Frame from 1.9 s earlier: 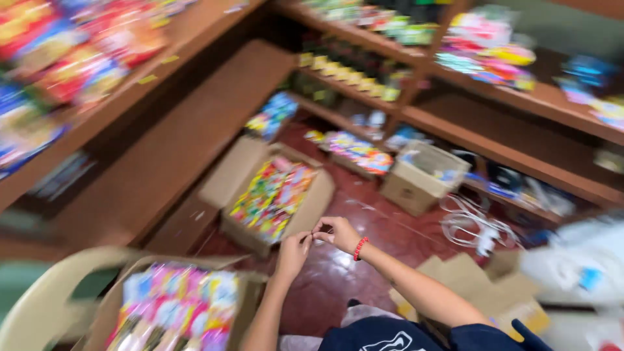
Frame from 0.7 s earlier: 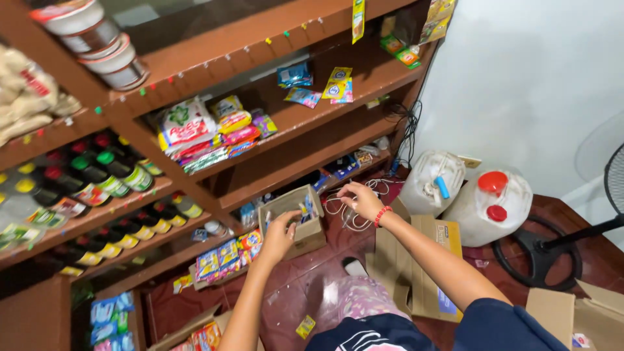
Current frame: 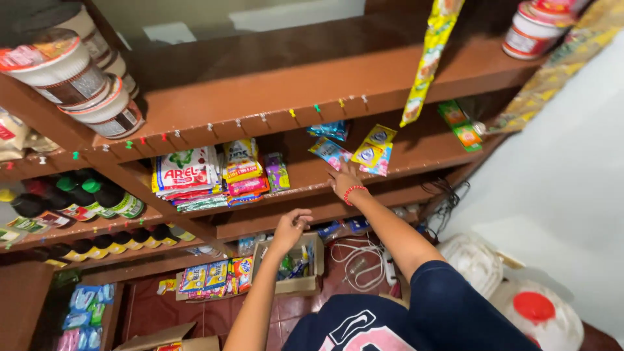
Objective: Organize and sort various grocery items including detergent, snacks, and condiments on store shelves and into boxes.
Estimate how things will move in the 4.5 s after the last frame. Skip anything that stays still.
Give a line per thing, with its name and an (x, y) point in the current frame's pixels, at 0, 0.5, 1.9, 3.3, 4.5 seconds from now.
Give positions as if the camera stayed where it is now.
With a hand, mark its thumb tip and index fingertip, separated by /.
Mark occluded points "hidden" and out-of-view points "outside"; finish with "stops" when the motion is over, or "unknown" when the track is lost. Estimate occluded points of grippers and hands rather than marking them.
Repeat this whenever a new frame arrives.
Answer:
yellow Joy sachet strip: (373, 145) (373, 145) (351, 205) outside outside
blue and pink Downy sachet: (331, 152) (303, 192) (323, 202) outside outside
blue and pink Downy sachet: (379, 162) (379, 162) (334, 219) outside outside
left hand: (303, 220)/(309, 211) (305, 187)/(307, 186) (322, 197)/(337, 196) outside outside
right hand: (329, 182)/(326, 167) (317, 215)/(312, 199) (354, 216)/(352, 193) outside outside

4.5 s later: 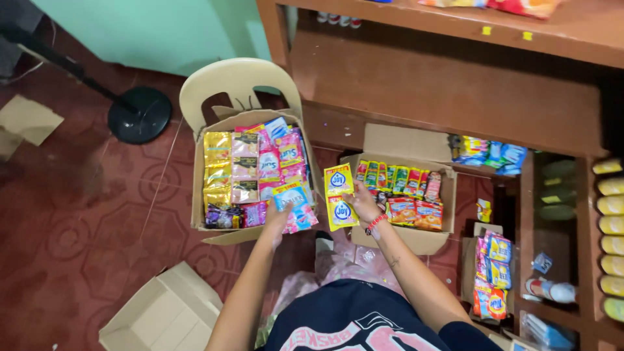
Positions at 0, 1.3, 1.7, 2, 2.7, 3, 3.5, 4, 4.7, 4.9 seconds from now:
yellow Joy sachet strip: (340, 196) (273, 160) (279, 167) stops
blue and pink Downy sachet: (291, 199) (253, 187) (308, 169) (306, 182) (300, 178) (305, 177) (304, 155) (303, 152) (305, 163) (305, 163)
blue and pink Downy sachet: (300, 217) (249, 190) (297, 173) (300, 183) (298, 180) (302, 179) (299, 174) (304, 174) (304, 174) hidden
left hand: (292, 204)/(286, 195) (238, 172)/(237, 166) (277, 183)/(278, 179) (278, 202)/(281, 191) (287, 186)/(294, 172) (286, 185)/(296, 173) (293, 190)/(297, 177) (287, 187)/(293, 178) (311, 176)/(312, 176) (370, 231)/(370, 232)
right hand: (342, 195)/(346, 181) (264, 166)/(264, 157) (300, 156)/(307, 138) (304, 176)/(300, 155) (304, 177)/(305, 163) (299, 173)/(304, 169) (306, 148)/(300, 134) (295, 152)/(286, 140) (326, 183)/(325, 172) (376, 239)/(378, 229)

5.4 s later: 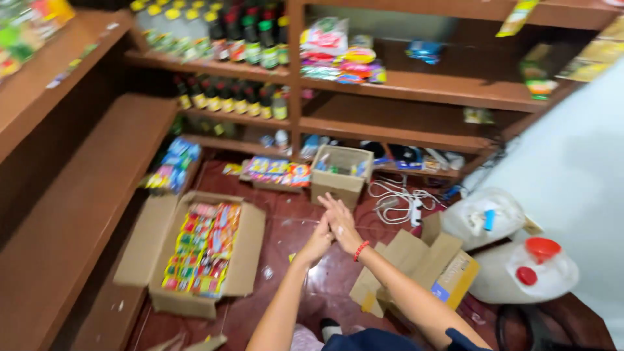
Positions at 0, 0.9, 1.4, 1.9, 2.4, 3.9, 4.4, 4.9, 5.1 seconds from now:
bundle of blue sachets: (424, 51) (424, 51) (424, 51) (421, 63) (433, 60) (366, 89) (363, 90) (316, 143) (281, 204)
purple sachet pack: (377, 73) (377, 73) (377, 73) (377, 73) (377, 73) (371, 68) (385, 78) (331, 134) (295, 186)
left hand: (339, 230)/(335, 206) (356, 132)/(363, 119) (387, 94)/(391, 89) (389, 86)/(393, 81) (404, 90)/(407, 82) (370, 92)/(357, 93) (363, 91)/(353, 94) (313, 140)/(304, 145) (275, 203)/(271, 205)
right hand: (328, 214)/(320, 198) (391, 127)/(394, 115) (430, 87)/(428, 85) (422, 78)/(425, 68) (437, 77)/(436, 80) (369, 73)/(371, 79) (385, 90)/(386, 80) (333, 137)/(322, 134) (298, 189)/(283, 185)

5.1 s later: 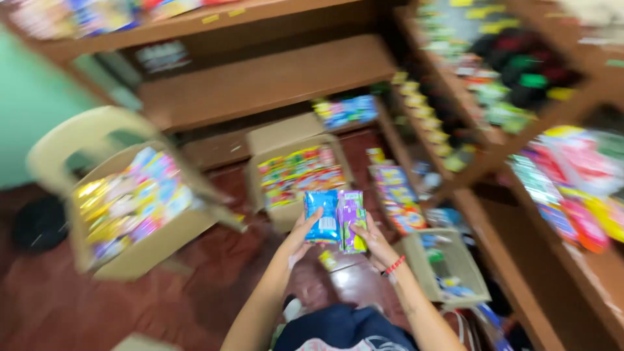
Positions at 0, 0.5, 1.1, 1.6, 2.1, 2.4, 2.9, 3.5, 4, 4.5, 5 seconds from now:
bundle of blue sachets: (322, 215) (151, 263) (97, 210) (93, 191) (91, 188) (99, 171) (105, 158) (131, 154) (127, 159) stops
purple sachet pack: (352, 220) (208, 242) (169, 184) (162, 171) (170, 174) (175, 174) stops
left hand: (319, 209)/(323, 206) (146, 258)/(160, 251) (93, 206)/(108, 207) (90, 189)/(103, 191) (92, 187)/(98, 191) (99, 170)/(110, 171) (87, 162)/(95, 164) (105, 190)/(104, 175) (103, 173)/(104, 154) (95, 182)/(102, 167) (118, 181)/(125, 173)
right hand: (351, 225)/(352, 207) (206, 248)/(205, 230) (164, 187)/(169, 178) (158, 169)/(156, 165) (146, 183)/(151, 182) (94, 166)/(118, 166) (100, 158)/(116, 155) (124, 155)/(146, 159) (113, 157)/(123, 140) (118, 165)/(108, 149) (144, 180)/(143, 174)

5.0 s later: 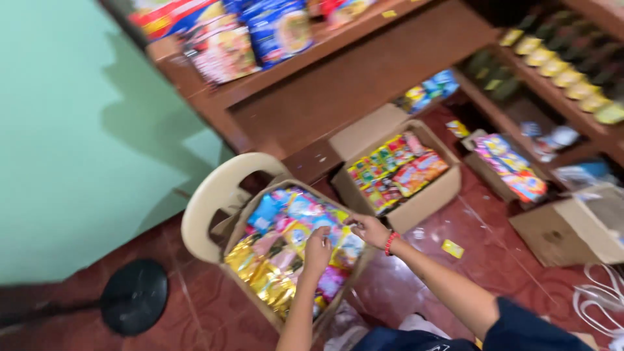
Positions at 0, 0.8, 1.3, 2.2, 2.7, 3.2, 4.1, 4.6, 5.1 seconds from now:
left hand: (328, 239)/(329, 229) (604, 294)/(622, 289) outside outside outside outside outside outside outside
right hand: (352, 230)/(345, 224) outside outside outside outside outside outside outside outside

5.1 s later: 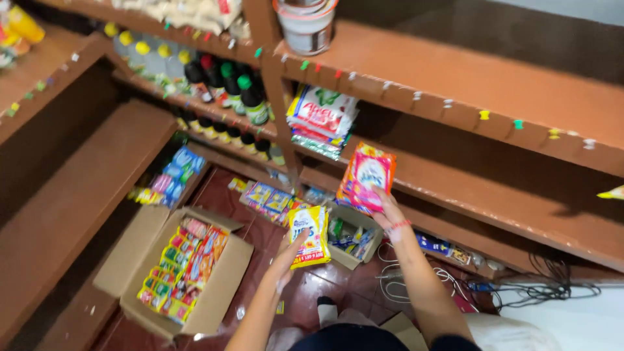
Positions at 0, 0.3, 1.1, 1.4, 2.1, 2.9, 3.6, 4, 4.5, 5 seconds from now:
yellow Surf detergent packets: (308, 235) (284, 253) outside outside outside outside outside outside outside outside
stack of pink Surf packets: (369, 177) (334, 226) outside outside outside outside outside outside outside outside
left hand: (307, 231)/(310, 227) (282, 248)/(283, 241) outside outside outside outside outside outside outside outside
right hand: (374, 189)/(368, 185) (353, 229)/(339, 226) outside outside outside outside outside outside outside outside

